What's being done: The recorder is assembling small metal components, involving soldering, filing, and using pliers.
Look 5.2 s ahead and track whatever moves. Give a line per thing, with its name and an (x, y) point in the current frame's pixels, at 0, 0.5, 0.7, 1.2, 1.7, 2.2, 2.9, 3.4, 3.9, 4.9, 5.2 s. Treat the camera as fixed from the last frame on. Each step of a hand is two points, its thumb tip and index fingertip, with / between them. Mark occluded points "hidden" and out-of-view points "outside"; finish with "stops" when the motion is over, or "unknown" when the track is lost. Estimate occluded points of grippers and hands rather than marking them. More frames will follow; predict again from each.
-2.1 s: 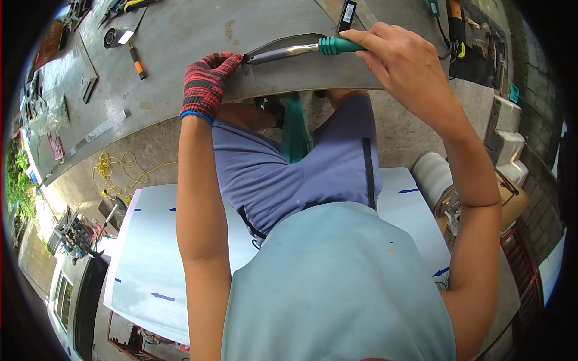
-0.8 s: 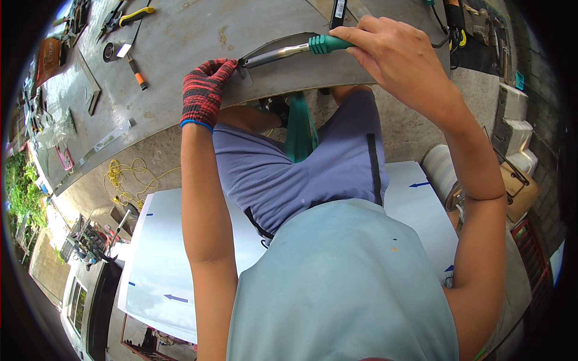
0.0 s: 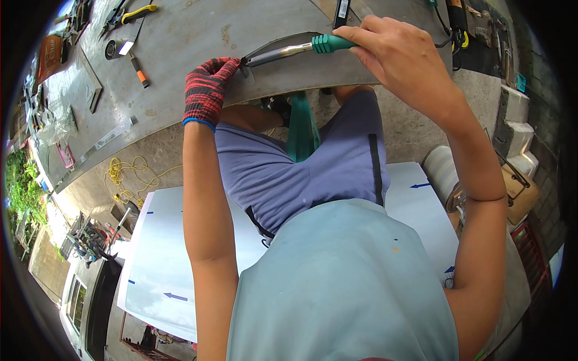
green-handled soldering iron: (320, 44) (320, 43) (319, 43) (318, 43) (326, 50) hidden outside stops
long curved metal strip: (279, 38) (278, 37) (278, 37) (278, 38) (280, 38) (281, 43) (280, 43) (283, 44) (283, 39) (265, 85) (261, 114)
short flat metal piece: (247, 71) (247, 71) (247, 71) (247, 71) (247, 71) (247, 71) (247, 71) (247, 71) (247, 71) (243, 107) (238, 130)
left hand: (237, 61)/(232, 63) (237, 60)/(232, 62) (237, 60)/(232, 62) (238, 60)/(233, 62) (238, 61)/(234, 63) (234, 64)/(231, 67) (233, 65)/(231, 67) (240, 62)/(235, 64) (240, 61)/(235, 63) (254, 118)/(233, 84) (256, 148)/(242, 117)
right hand: (358, 49)/(345, 32) (358, 47)/(346, 31) (358, 47)/(345, 30) (358, 47)/(345, 31) (369, 54)/(354, 38) (498, 26)/(501, 14) outside outside (344, 54)/(340, 46) (290, 83)/(277, 82) (293, 112)/(276, 118)

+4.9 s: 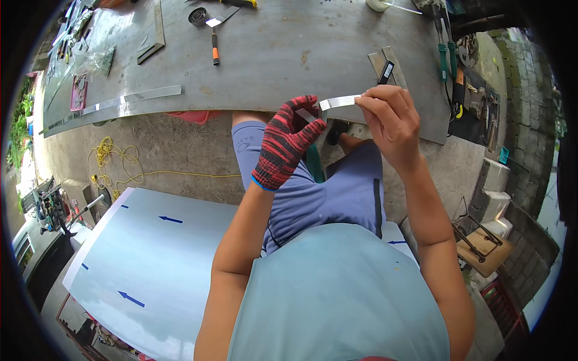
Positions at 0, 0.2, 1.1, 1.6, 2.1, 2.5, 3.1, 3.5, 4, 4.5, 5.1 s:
long curved metal strip: (341, 101) (342, 116) (347, 150) (358, 148) (351, 151) (343, 147) (328, 137) (324, 138) (324, 164) (320, 163) (322, 171)
short flat metal piece: (306, 115) (303, 129) (309, 167) (347, 180) (328, 210) (318, 166) (292, 148) (292, 148) (295, 144) (288, 143) (289, 145)
left hand: (322, 122)/(305, 94) (325, 142)/(316, 118) (328, 186)/(311, 157) (348, 202)/(332, 181) (356, 212)/(340, 201) (332, 190)/(314, 170) (306, 167)/(295, 127) (307, 164)/(296, 130) (312, 154)/(294, 127) (301, 154)/(284, 120) (303, 151)/(286, 125)
right hand: (362, 104)/(361, 99) (365, 121)/(364, 118) (366, 143)/(368, 145) (363, 138)/(364, 135) (347, 148)/(354, 140) (353, 143)/(360, 135) (349, 143)/(347, 143) (342, 150)/(341, 147) (322, 159)/(318, 146) (325, 179)/(319, 153) (324, 177)/(321, 154)

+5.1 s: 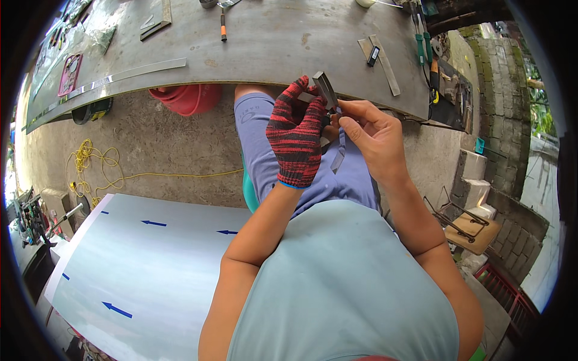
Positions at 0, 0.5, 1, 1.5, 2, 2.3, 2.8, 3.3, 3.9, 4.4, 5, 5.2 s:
long curved metal strip: (338, 117) (336, 117) (328, 108) (324, 119) (325, 116) (323, 117) (323, 123) (329, 111) (331, 98) (339, 104) (341, 120) (339, 118)
short flat metal piece: (305, 97) (304, 97) (307, 116) hidden hidden hidden (330, 128) (333, 123) (329, 114) hidden hidden hidden
left hand: (318, 102)/(302, 79) (317, 102)/(301, 82) (321, 117)/(308, 96) (321, 130)/(316, 106) (326, 126)/(318, 107) (324, 127)/(320, 109) (321, 133)/(319, 115) (323, 123)/(319, 104) (318, 117)/(312, 103) (329, 131)/(319, 105) (336, 141)/(330, 113) (333, 136)/(328, 113)
right hand: (341, 120)/(336, 101) (339, 119)/(335, 101) (337, 120)/(339, 107) (339, 126)/(340, 118) (343, 121)/(342, 116) (344, 119)/(343, 115) (343, 120)/(341, 117) (349, 107)/(347, 105) (357, 94)/(356, 87) (362, 99)/(361, 95) (360, 113)/(358, 107) (359, 112)/(356, 106)

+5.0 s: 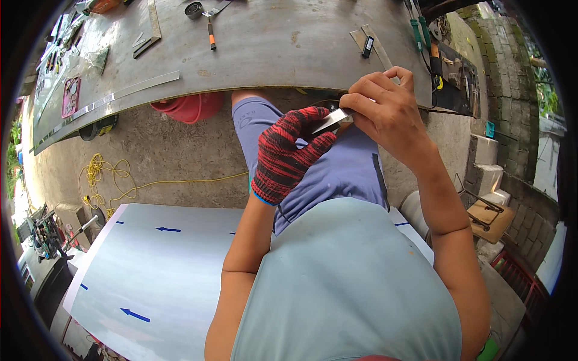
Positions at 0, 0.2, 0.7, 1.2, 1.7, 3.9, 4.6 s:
long curved metal strip: (334, 118) (333, 117) (320, 55) (323, 46) (320, 45) hidden (315, 54)
left hand: (331, 140)/(322, 112) (328, 136)/(321, 113) (313, 89)/(306, 84) (314, 72)/(307, 66) (297, 53)/(293, 49) unknown
right hand: (353, 110)/(349, 105) (353, 109)/(347, 104) (338, 97)/(339, 86) (332, 75)/(332, 69) (331, 72)/(329, 67) (328, 65)/(332, 62) (329, 65)/(332, 62)

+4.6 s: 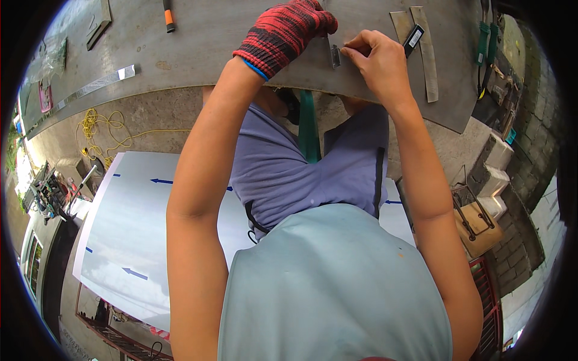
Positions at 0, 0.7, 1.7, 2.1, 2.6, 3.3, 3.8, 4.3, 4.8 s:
long curved metal strip: (327, 32) (325, 26) (329, 18) (328, 15) (350, 24) (349, 30) (348, 32) (348, 26) (350, 35)
short flat metal piece: (341, 51) (341, 50) (341, 49) (337, 54) (333, 61) (334, 52) (334, 53) (334, 58) (334, 58)
left hand: (316, 28)/(323, 28) (322, 27)/(328, 22) (332, 49)/(325, 46) (331, 46)/(323, 47) (326, 46)/(315, 44) (324, 49)/(316, 50) (317, 45)/(307, 42) (321, 43)/(310, 45) (319, 41)/(309, 38)

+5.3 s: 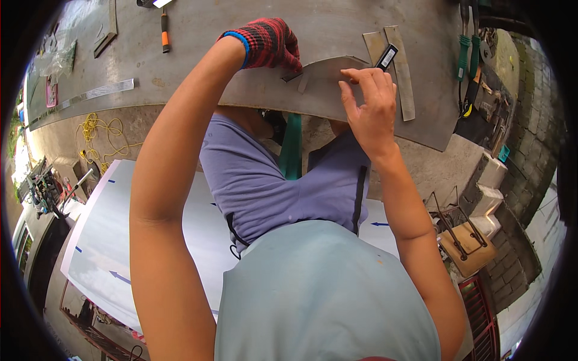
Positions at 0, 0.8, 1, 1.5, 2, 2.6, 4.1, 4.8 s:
right hand: (345, 85)/(347, 73) outside outside outside (316, 81)/(319, 78) (321, 83)/(320, 75) (323, 88)/(308, 73) (385, 70)/(379, 54)

